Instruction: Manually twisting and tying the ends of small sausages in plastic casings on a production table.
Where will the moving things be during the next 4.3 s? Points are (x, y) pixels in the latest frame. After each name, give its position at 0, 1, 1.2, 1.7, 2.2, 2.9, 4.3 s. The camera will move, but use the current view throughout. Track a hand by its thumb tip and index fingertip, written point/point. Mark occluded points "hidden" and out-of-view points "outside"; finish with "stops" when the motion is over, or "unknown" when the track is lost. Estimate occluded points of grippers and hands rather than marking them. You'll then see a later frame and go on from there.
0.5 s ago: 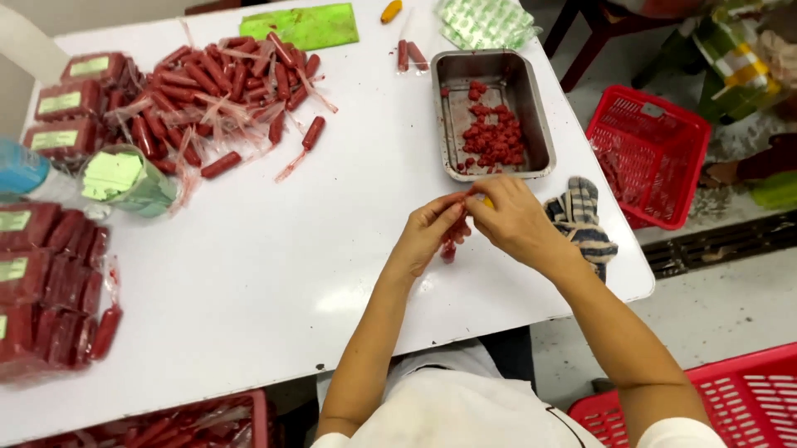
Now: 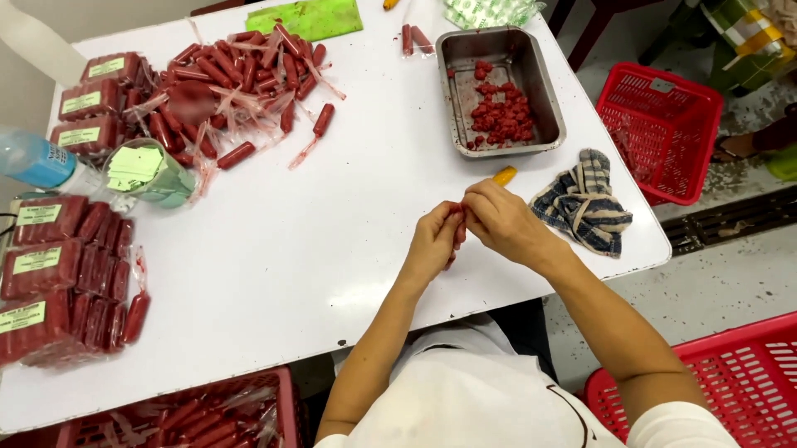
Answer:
red sausage in plastic casing: (457, 233) (479, 208) (486, 206) (477, 204) (472, 166) (472, 161) (411, 212)
left hand: (459, 213)/(471, 221) (488, 181)/(490, 197) (495, 177)/(501, 187) (485, 172)/(500, 183) (482, 141)/(489, 141) (492, 126)/(482, 136) (419, 210)/(421, 213)
right hand: (465, 208)/(466, 207) (490, 173)/(496, 175) (499, 151)/(502, 150) (503, 135)/(503, 130) (493, 144)/(480, 129) (495, 133)/(496, 140) (469, 200)/(456, 182)

